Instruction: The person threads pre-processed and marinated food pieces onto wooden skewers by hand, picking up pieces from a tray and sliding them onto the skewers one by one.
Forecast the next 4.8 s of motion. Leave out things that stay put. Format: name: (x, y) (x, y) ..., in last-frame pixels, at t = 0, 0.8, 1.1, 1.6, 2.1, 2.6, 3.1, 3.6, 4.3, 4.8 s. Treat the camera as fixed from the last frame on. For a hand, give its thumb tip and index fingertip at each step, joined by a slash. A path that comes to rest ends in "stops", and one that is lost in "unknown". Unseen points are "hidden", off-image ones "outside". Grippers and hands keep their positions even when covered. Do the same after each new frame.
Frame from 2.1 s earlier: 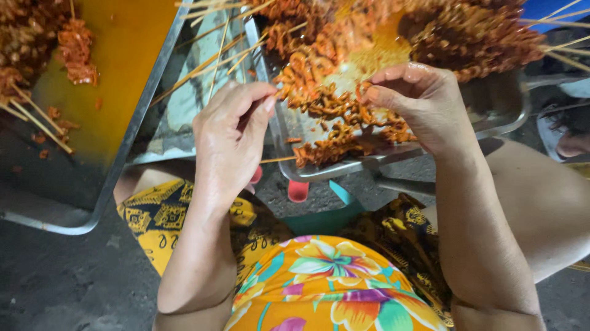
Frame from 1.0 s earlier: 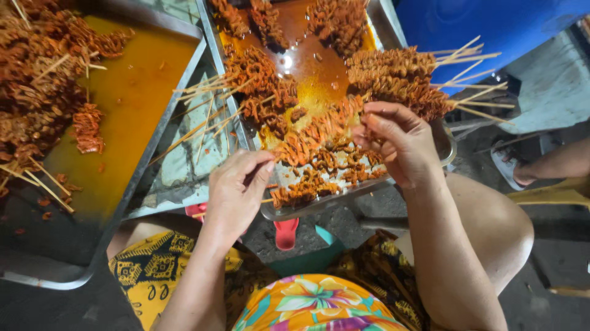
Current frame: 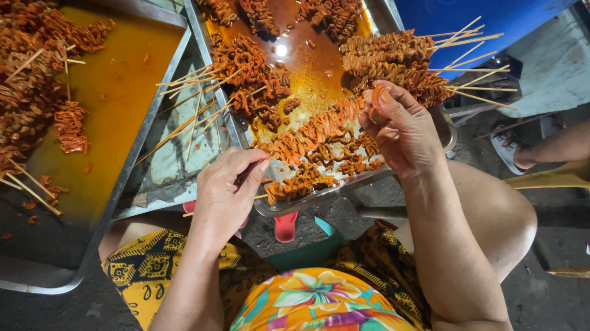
skewer of orange marinated intestines: (313, 131) (309, 131) (311, 132) (317, 124) (311, 113) (314, 122) (312, 116) (313, 118) (311, 122) (314, 116)
small orange intestine piece: (373, 96) (362, 98) (360, 102) hidden hidden hidden hidden hidden hidden hidden
left hand: (266, 163)/(264, 156) (258, 164)/(255, 155) (259, 165)/(259, 156) (266, 162)/(264, 154) (259, 157)/(256, 149) (266, 160)/(262, 152) (263, 158)/(260, 149) stops
right hand: (386, 97)/(382, 86) (374, 100)/(372, 90) (373, 104)/(369, 95) (378, 96)/(370, 86) (376, 96)/(363, 92) (379, 91)/(379, 76) (376, 89)/(371, 79) (377, 90)/(374, 84) (370, 90)/(365, 84) (362, 98)/(361, 97)

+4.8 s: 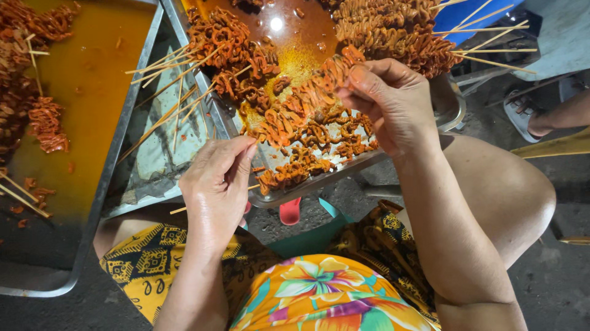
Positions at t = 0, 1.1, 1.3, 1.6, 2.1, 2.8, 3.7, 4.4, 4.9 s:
skewer of orange marinated intestines: (308, 98) (312, 107) (311, 105) (311, 105) (315, 103) (311, 100) (311, 89) (324, 84) (330, 79)
left hand: (252, 147)/(247, 138) (256, 151)/(254, 143) (255, 152)/(253, 144) (252, 153)/(250, 144) (255, 147)/(251, 140) (260, 147)/(255, 139) (259, 147)/(258, 142) (269, 148)/(264, 140) (265, 149)/(261, 139)
right hand: (362, 74)/(361, 73) (386, 62)/(386, 53) (384, 62)/(386, 53) (382, 65)/(383, 55) (390, 64)/(383, 59) (362, 75)/(368, 53) (341, 91)/(343, 67) (285, 141)/(291, 96) (294, 138)/(293, 90)

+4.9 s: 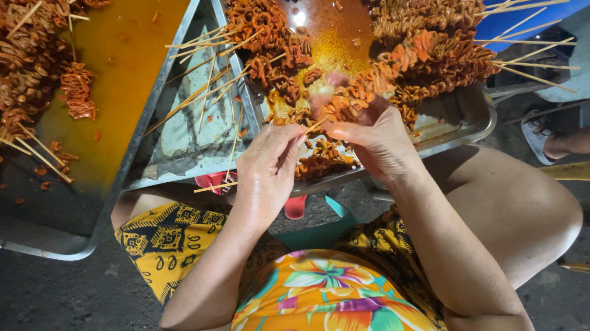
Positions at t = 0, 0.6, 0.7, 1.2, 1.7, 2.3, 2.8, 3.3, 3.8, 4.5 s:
skewer of orange marinated intestines: (378, 77) (371, 84) (375, 88) (368, 91) (453, 40) (430, 25) (429, 29) hidden hidden hidden
partly filled wooden skewer: (263, 67) (263, 67) (263, 67) (263, 67) (263, 67) (263, 67) (275, 73) (287, 114) (288, 125) (288, 125)
left hand: (302, 139)/(300, 129) (301, 141)/(300, 132) (301, 141)/(300, 132) (302, 141)/(301, 132) (265, 128)/(251, 101) (251, 99)/(251, 89) (242, 100)/(247, 89) (257, 128)/(260, 123) (248, 88)/(250, 69) (254, 95)/(247, 41)
right hand: (334, 131)/(337, 84) (358, 108)/(357, 74) (365, 100)/(361, 78) (378, 83)/(374, 65) outside/(447, 3) (447, 46)/(450, 28) (449, 53)/(453, 34) (451, 79)/(454, 61) (440, 105)/(442, 85) (435, 110)/(435, 94)

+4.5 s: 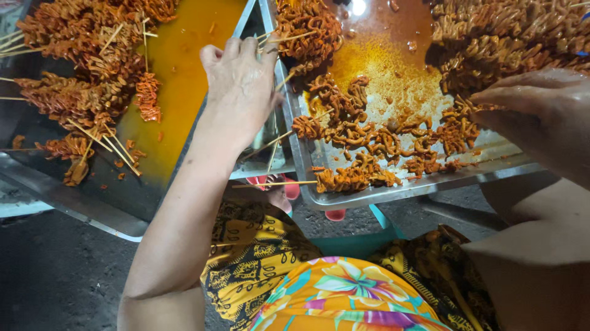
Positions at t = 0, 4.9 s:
bunch of marinated intestine skewers: (72, 96) (34, 134)
left hand: (278, 95)/(272, 44) (83, 183)/(82, 176)

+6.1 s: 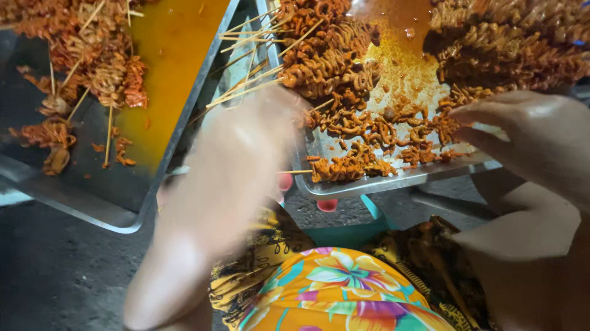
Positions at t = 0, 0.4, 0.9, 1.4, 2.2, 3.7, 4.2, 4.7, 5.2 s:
skewer of orange marinated intestines: hidden hidden hidden (312, 70) (342, 66) (413, 94) (408, 87) (393, 95) (388, 98)
left hand: (278, 145)/(288, 113) (369, 253)/(402, 219) (340, 176)/(351, 152) (274, 97)/(278, 80) (287, 102)/(284, 95) (332, 133)/(333, 122) (331, 130)/(330, 121) (320, 127)/(321, 118) (326, 130)/(326, 121)
right hand: (459, 136)/(457, 117) (455, 137)/(452, 118) (464, 132)/(463, 109) (473, 124)/(475, 104) (404, 130)/(402, 110) (418, 100)/(445, 65) (444, 97)/(449, 62) (527, 54)/(493, 42) (463, 76)/(458, 72)

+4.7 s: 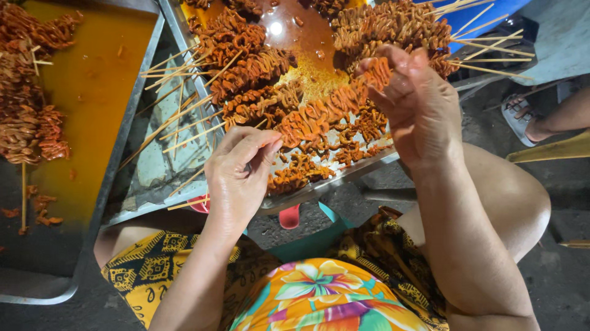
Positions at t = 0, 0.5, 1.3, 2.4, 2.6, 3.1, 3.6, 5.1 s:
skewer of orange marinated intestines: (332, 104) (328, 107) (318, 102) (312, 102) (321, 108) (320, 108) (320, 112) (332, 104)
small orange intestine piece: hidden hidden hidden (370, 83) (396, 69) (397, 65) (394, 68) (384, 67)
left hand: (276, 141)/(275, 133) (282, 143)/(281, 135) (269, 136)/(266, 129) (261, 135)/(258, 129) (268, 141)/(266, 133) (268, 143)/(266, 133) (266, 144)/(264, 134) (281, 147)/(279, 137)
right hand: (419, 60)/(395, 54) (380, 82)/(376, 79) (359, 107)/(356, 98) (375, 90)/(375, 77) (399, 73)/(403, 63) (402, 67)/(396, 55) (394, 73)/(395, 64) (397, 69)/(387, 59)

